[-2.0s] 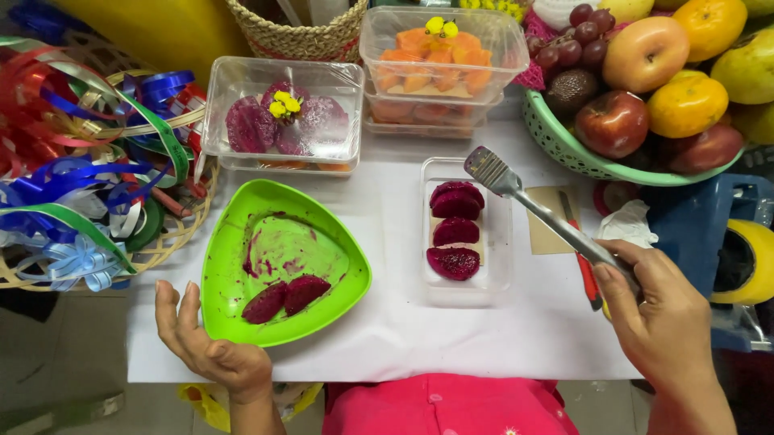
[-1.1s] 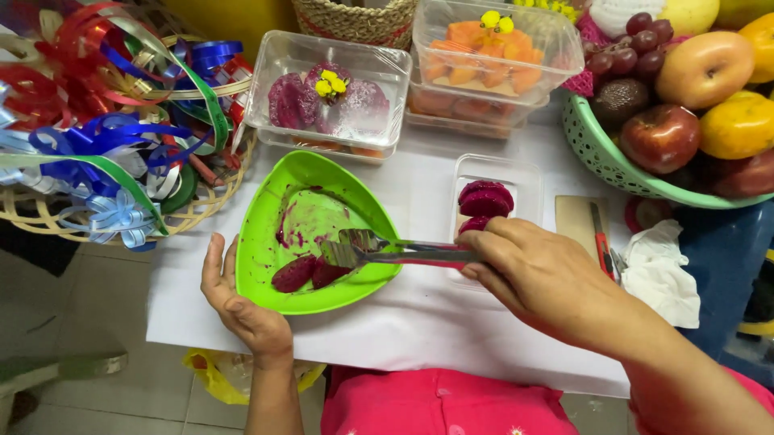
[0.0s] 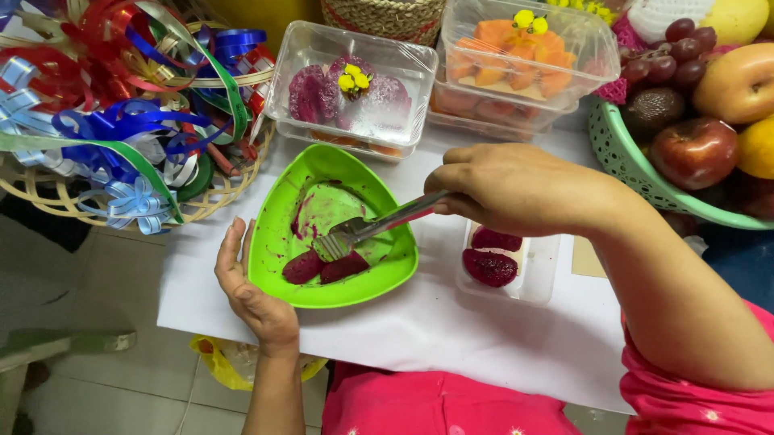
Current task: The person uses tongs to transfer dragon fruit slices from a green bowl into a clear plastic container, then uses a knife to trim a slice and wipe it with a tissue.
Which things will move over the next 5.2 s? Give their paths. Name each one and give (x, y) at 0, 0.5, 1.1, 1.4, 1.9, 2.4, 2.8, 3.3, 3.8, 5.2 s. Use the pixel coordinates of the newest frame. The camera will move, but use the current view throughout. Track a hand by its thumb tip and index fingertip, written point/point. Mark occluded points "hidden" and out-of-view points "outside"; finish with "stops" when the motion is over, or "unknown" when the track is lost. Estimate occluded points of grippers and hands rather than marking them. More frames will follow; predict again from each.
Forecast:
metal tongs: (387, 222) (384, 212) (391, 218) (386, 217) (385, 232) (398, 237) (517, 210) (588, 247) (599, 269) (594, 300)
dragon fruit slice: (343, 267) (343, 267) (331, 266) (330, 272) (326, 271) (339, 269) (406, 223) (483, 218) (509, 223) (497, 244)
right hand: (440, 204)/(433, 205) (422, 189)/(427, 184) (428, 195)/(425, 182) (420, 199)/(425, 189) (422, 217)/(420, 205) (444, 212)/(441, 206) (598, 204)/(569, 194) (670, 275)/(655, 250) (659, 318)/(669, 292) (659, 351)/(665, 319)

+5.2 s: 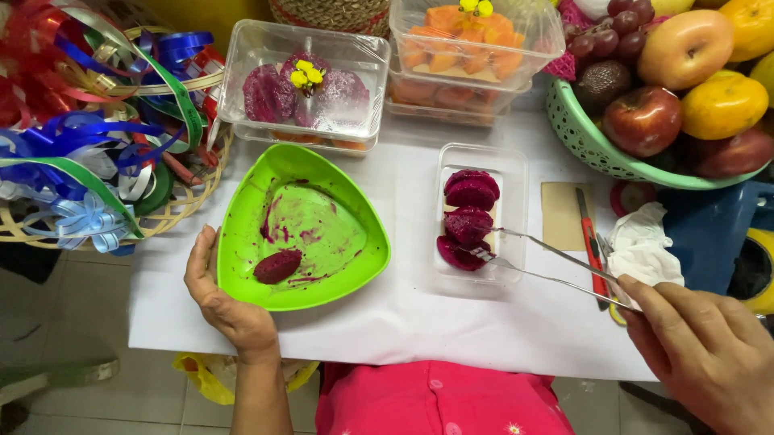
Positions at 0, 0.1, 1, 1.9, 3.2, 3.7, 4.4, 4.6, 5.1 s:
metal tongs: (562, 268) (567, 257) (573, 249) (563, 223) (552, 234) (546, 269) (546, 273) (565, 251) (574, 251)
dragon fruit slice: (468, 225) (467, 223) (464, 223) (469, 221) (475, 225) (478, 234) stops
right hand: (626, 310)/(628, 279) (630, 303)/(640, 273) (642, 286)/(635, 262) (629, 247)/(618, 210) (619, 259)/(607, 223) (613, 310)/(607, 282) (613, 311)/(614, 281) (648, 294)/(648, 264) (639, 292)/(640, 263)

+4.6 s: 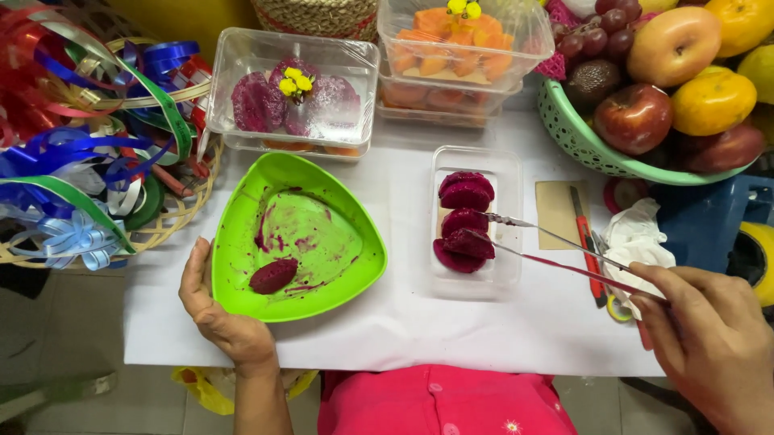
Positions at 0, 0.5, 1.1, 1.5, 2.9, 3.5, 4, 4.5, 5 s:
metal tongs: (559, 253) (568, 252) (462, 256) (376, 248) (523, 219) (564, 223) (566, 223) (572, 223) (578, 223)
dragon fruit slice: (273, 275) (273, 275) (273, 275) (273, 275) (427, 203) (470, 197) (477, 207) stops
right hand: (642, 294)/(641, 264) (633, 292)/(633, 264) (543, 281)/(542, 254) (430, 257)/(427, 241) (605, 240)/(584, 223) (635, 245)/(618, 229) (629, 250)/(622, 225) (639, 250)/(628, 221) (656, 248)/(645, 222)

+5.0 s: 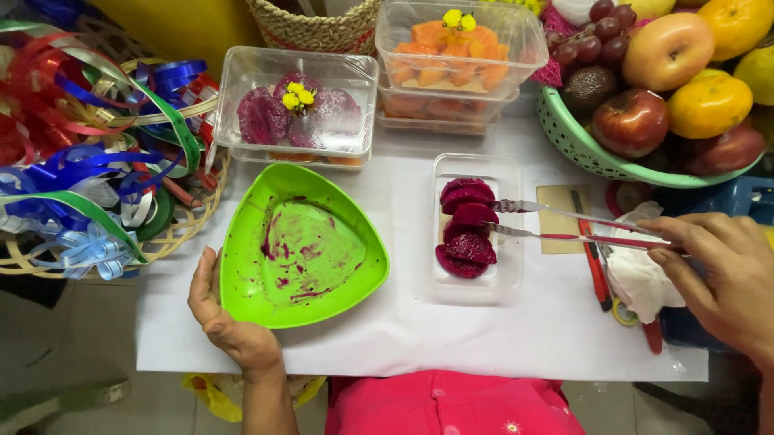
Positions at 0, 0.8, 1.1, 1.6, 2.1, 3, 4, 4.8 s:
metal tongs: (578, 227) (578, 229) (572, 228) (554, 219) (546, 205) (541, 196) (408, 223) (353, 233)
dragon fruit slice: (474, 217) (468, 223) (464, 225) (457, 219) (458, 219) (458, 214) (319, 245) (310, 276)
left hand: (206, 331)/(204, 261) (205, 330)/(205, 260) (206, 330)/(205, 260) (208, 328)/(205, 261) (208, 328)/(206, 261) (209, 330)/(208, 261) (222, 330)/(213, 259) (222, 328)/(211, 260)
right hand: (657, 251)/(645, 225) (652, 250)/(639, 221) (643, 248)/(632, 218) (634, 237)/(615, 215) (613, 213)/(596, 184) (612, 188)/(591, 173) (472, 219)/(455, 211) (403, 259)/(406, 232)

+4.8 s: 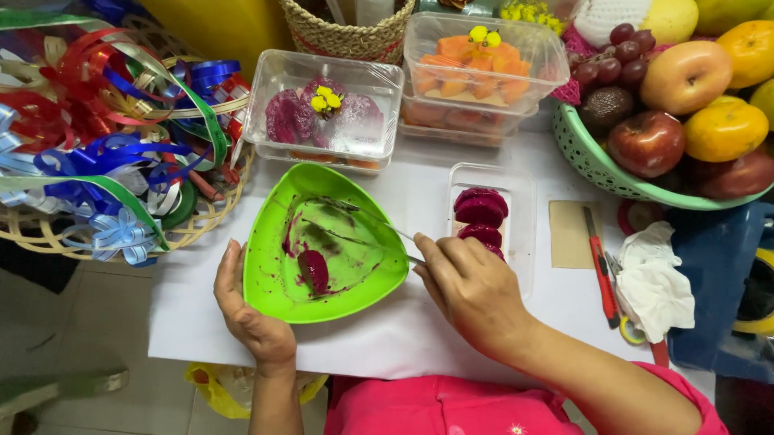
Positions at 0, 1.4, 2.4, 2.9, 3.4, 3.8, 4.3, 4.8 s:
slim red craft knife: (601, 266) (585, 254) (591, 253) (585, 256) (576, 260) stops
left hand: (238, 318)/(230, 252) (241, 328)/(226, 262) (345, 329)/(246, 295) (356, 320)/(254, 306) (257, 328)/(204, 295) (249, 317)/(209, 280) (252, 318)/(218, 277) (251, 320)/(219, 276)
right hand: (415, 263)/(420, 237) (599, 279)/(605, 265) (602, 276)/(601, 254) (586, 280)/(597, 248) (618, 275)/(626, 251) (610, 280)/(616, 249) (668, 323)/(674, 300) (646, 345)/(662, 322)

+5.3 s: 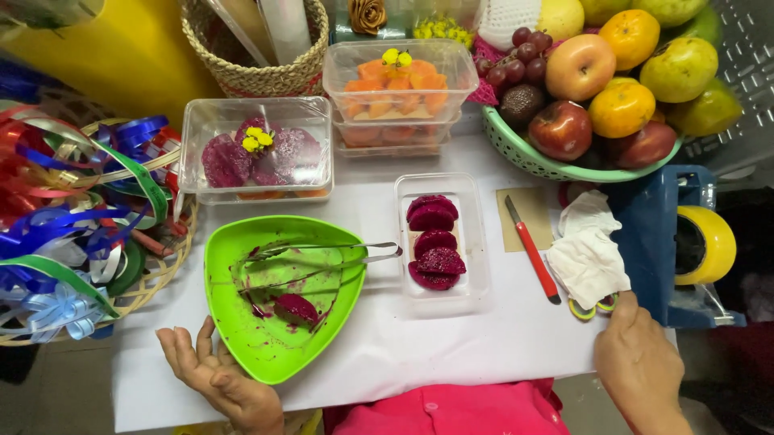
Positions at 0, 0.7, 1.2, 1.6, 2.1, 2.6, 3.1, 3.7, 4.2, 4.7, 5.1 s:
red-handled paring knife: hidden (695, 303) (611, 291) (531, 244) (535, 233) (449, 246) (348, 280) (349, 306) (351, 297) (415, 207) (482, 169)
left hand: (215, 374)/(179, 336) (215, 375)/(180, 335) (213, 376)/(179, 336) (214, 376)/(181, 333) (224, 382)/(190, 327) (323, 378)/(214, 328) (322, 369)/(217, 328) (224, 379)/(180, 324) (211, 360)/(198, 302) (194, 354)/(206, 301) (200, 347)/(208, 302)
right hand: (621, 324)/(628, 297) (736, 333)/(722, 313) (636, 314)/(635, 301) (533, 273)/(544, 261) (553, 260)/(552, 244) (489, 267)/(475, 254) (410, 291)/(387, 270) (404, 306)/(371, 294) (404, 290)/(377, 285) (463, 223)/(441, 199) (530, 198)/(512, 156)

